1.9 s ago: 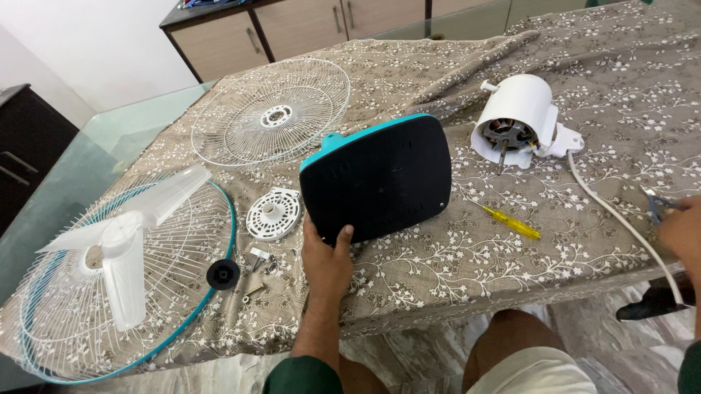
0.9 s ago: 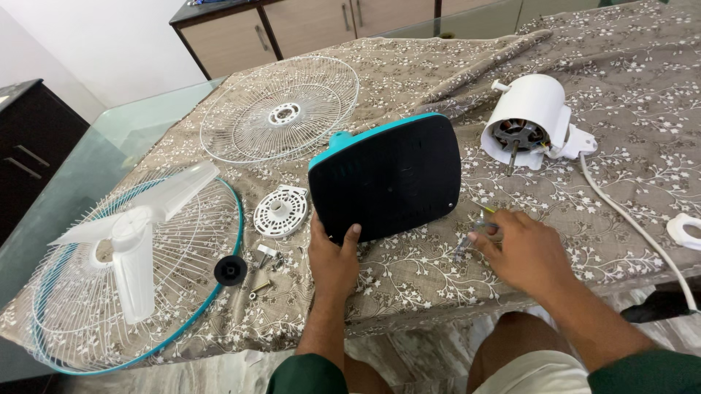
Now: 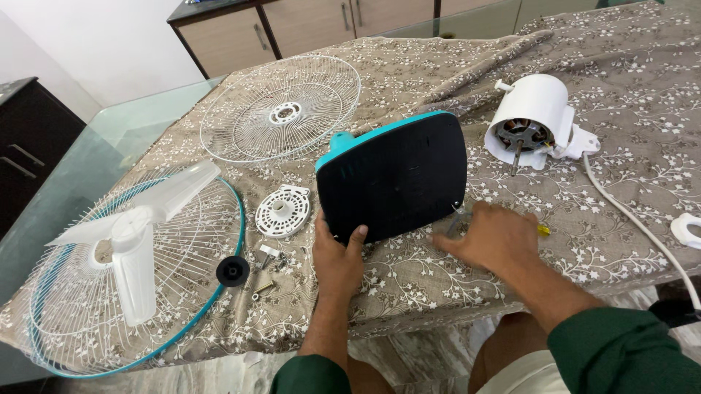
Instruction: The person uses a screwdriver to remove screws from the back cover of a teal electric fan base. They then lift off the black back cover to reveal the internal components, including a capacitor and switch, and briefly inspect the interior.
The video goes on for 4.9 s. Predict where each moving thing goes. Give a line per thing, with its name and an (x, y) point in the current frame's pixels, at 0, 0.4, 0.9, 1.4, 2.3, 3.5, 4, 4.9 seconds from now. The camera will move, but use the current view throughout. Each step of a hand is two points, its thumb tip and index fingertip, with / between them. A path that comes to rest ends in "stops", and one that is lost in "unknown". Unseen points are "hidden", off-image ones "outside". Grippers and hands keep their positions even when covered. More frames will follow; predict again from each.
blue-handled pliers: (460, 221) (464, 214) (463, 215) (467, 212) (465, 217) (466, 209) (467, 210) (454, 240)
left hand: (365, 225)/(329, 204) (367, 225)/(331, 205) (367, 226)/(332, 206) (366, 225)/(332, 205) (366, 226)/(333, 207) (370, 227)/(333, 207) (373, 226)/(335, 207) (365, 223)/(313, 203)
right hand: (436, 241)/(482, 223) (454, 230)/(482, 220) (458, 229)/(481, 222) (470, 224)/(482, 220) (455, 235)/(479, 217) (456, 213)/(476, 229) (464, 221)/(487, 229) (445, 253)/(470, 250)

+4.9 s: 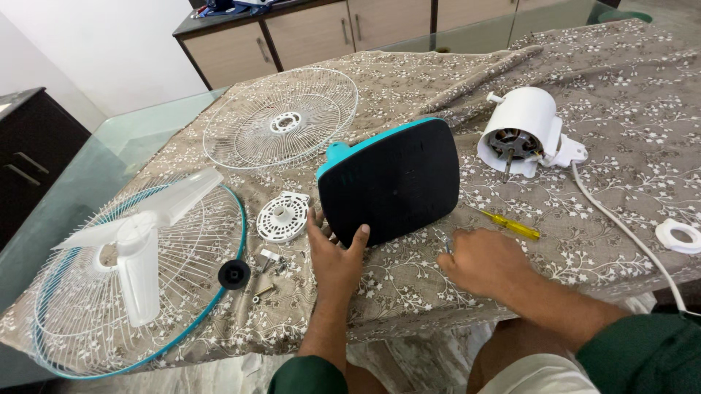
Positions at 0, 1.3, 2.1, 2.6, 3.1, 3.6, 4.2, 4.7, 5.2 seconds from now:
teal fan base: (379, 170) (373, 169) (373, 169) (373, 169) (373, 169) (373, 169) (373, 169) (375, 169) (368, 157)
blue-handled pliers: (450, 243) (296, 282) (333, 275) (421, 250) (537, 213) (607, 182) (612, 187) stops
left hand: (364, 227)/(313, 207) (257, 324)/(241, 316) (256, 322)/(245, 314) (292, 284)/(281, 279) (332, 237)/(315, 232) (336, 238)/(323, 233) (334, 232)/(319, 232) (334, 236)/(325, 234) (344, 245)/(332, 241)
right hand: (442, 256)/(466, 253) (299, 292)/(319, 273) (336, 287)/(350, 268) (419, 261)/(436, 250) (525, 218)/(551, 211) (598, 193)/(638, 188) (497, 193)/(509, 180) (456, 197)/(458, 186) (443, 210)/(454, 200)

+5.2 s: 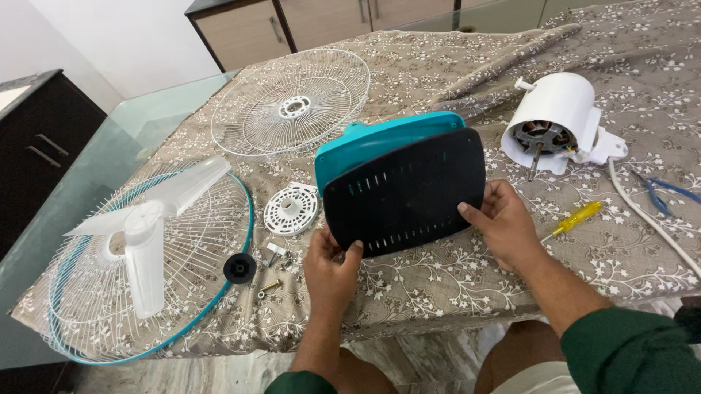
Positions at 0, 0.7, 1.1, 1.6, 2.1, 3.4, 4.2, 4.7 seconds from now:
teal fan base: (386, 151) (379, 175) (392, 174) stops
black base cover: (404, 193) (489, 188) (677, 110) (664, 120) (656, 120) (666, 128) stops
blue-handled pliers: (658, 190) (658, 190) hidden hidden hidden (626, 164) (563, 193) (563, 193)
yellow screwdriver: (572, 222) (572, 222) (572, 222) (572, 222) (572, 222) (572, 222) (560, 222) (541, 212)
left hand: (357, 242)/(345, 237) (356, 233)/(343, 214) (365, 237)/(345, 219) (362, 238)/(350, 225) (364, 236)/(352, 225) (363, 237)/(352, 226) (362, 234)/(352, 224) (378, 239)/(342, 213)
right hand: (463, 207)/(475, 198) (581, 170)/(560, 160) outside/(681, 161) (682, 144)/(645, 150) (662, 150)/(645, 156) (629, 173)/(629, 167) (574, 227)/(568, 217) (544, 223)/(547, 211)

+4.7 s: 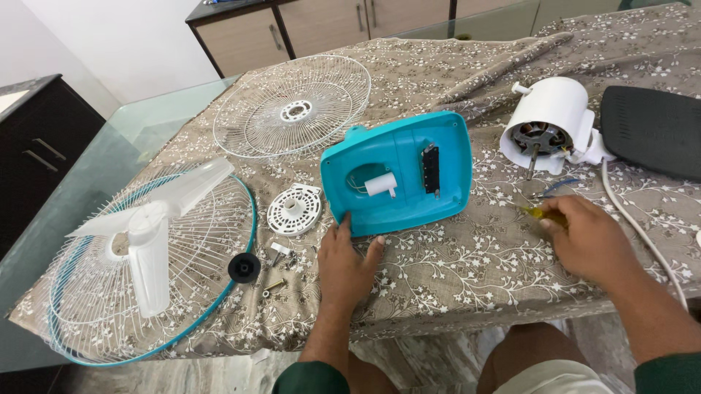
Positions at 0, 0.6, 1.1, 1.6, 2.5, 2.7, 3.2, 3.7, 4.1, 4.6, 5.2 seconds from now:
yellow screwdriver: (539, 213) (429, 255) (433, 249) (436, 246) (448, 225) (437, 218) (445, 226) (444, 221) (439, 221) (443, 225) (505, 201)
left hand: (381, 240)/(345, 214) (374, 238)/(340, 224) (377, 244)/(357, 233) (375, 245)/(358, 233) (374, 248)/(363, 232) (375, 249)/(363, 230) (374, 249)/(362, 232) (373, 247)/(361, 229) (372, 247)/(361, 228) (373, 248)/(361, 229) (357, 232)/(328, 226)
right hand: (542, 225)/(544, 213) (434, 254)/(419, 251) (441, 249)/(421, 249) (446, 243)/(426, 249) (448, 235)/(446, 222) (443, 222)/(442, 222) (438, 230)/(442, 219) (439, 220)/(454, 202) (439, 221)/(455, 206) (437, 230)/(443, 203) (484, 206)/(496, 221)

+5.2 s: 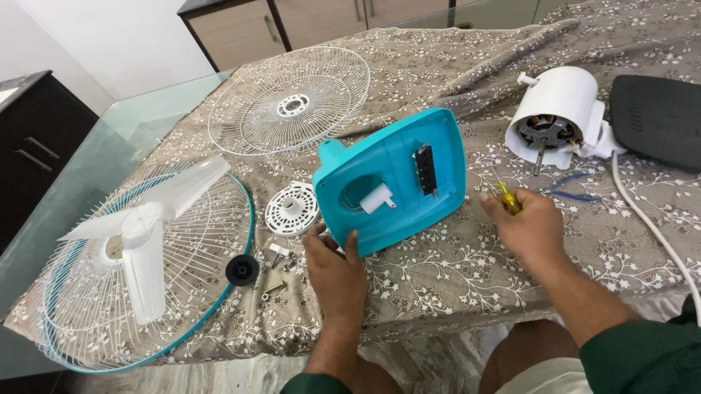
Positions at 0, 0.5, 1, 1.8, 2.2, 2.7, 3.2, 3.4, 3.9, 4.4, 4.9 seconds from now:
teal fan base: (390, 181) (402, 181) (410, 178) (404, 179) (406, 179) stops
yellow screwdriver: (507, 196) (502, 190) (502, 189) stops
white cylindrical capacitor: (376, 198) (376, 198) (376, 198) (391, 190) (391, 190) (391, 192) (401, 208) (381, 223) (251, 220) (276, 225) (274, 222)
left hand: (356, 232)/(325, 227) (363, 237)/(338, 228) (389, 236)/(379, 225) (408, 206)/(399, 207) (405, 199)/(398, 208) (409, 203)/(401, 208) (409, 224)/(403, 229) (375, 240)/(377, 248) (245, 235)/(251, 241) (266, 235)/(261, 232) (283, 233)/(278, 229)
right hand: (486, 203)/(499, 217) (465, 212)/(487, 198) (474, 202)/(498, 198) stops

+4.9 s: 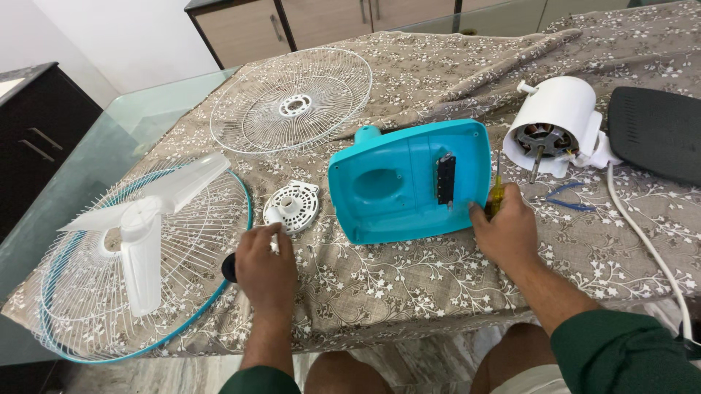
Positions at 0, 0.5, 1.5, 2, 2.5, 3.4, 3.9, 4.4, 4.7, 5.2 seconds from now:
yellow screwdriver: (496, 190) (524, 184) (468, 191) (475, 194) (476, 185) (480, 177) (474, 177) (454, 194) (454, 194) (459, 186)
left hand: (282, 230)/(277, 226) (332, 249)/(326, 242) (449, 180)/(446, 141) (451, 176)/(451, 144) (451, 176)/(452, 146) (454, 179)/(448, 148) (443, 164)/(438, 174) (442, 165)/(455, 170) stops
right hand: (471, 206)/(493, 205) (509, 187)/(505, 198) (472, 190)/(463, 197) (479, 187)/(465, 193) (474, 177)/(468, 183) (476, 186)/(481, 182) (480, 182)/(494, 166) (497, 173)/(482, 190) (475, 208)/(451, 214) (487, 192)/(466, 205)

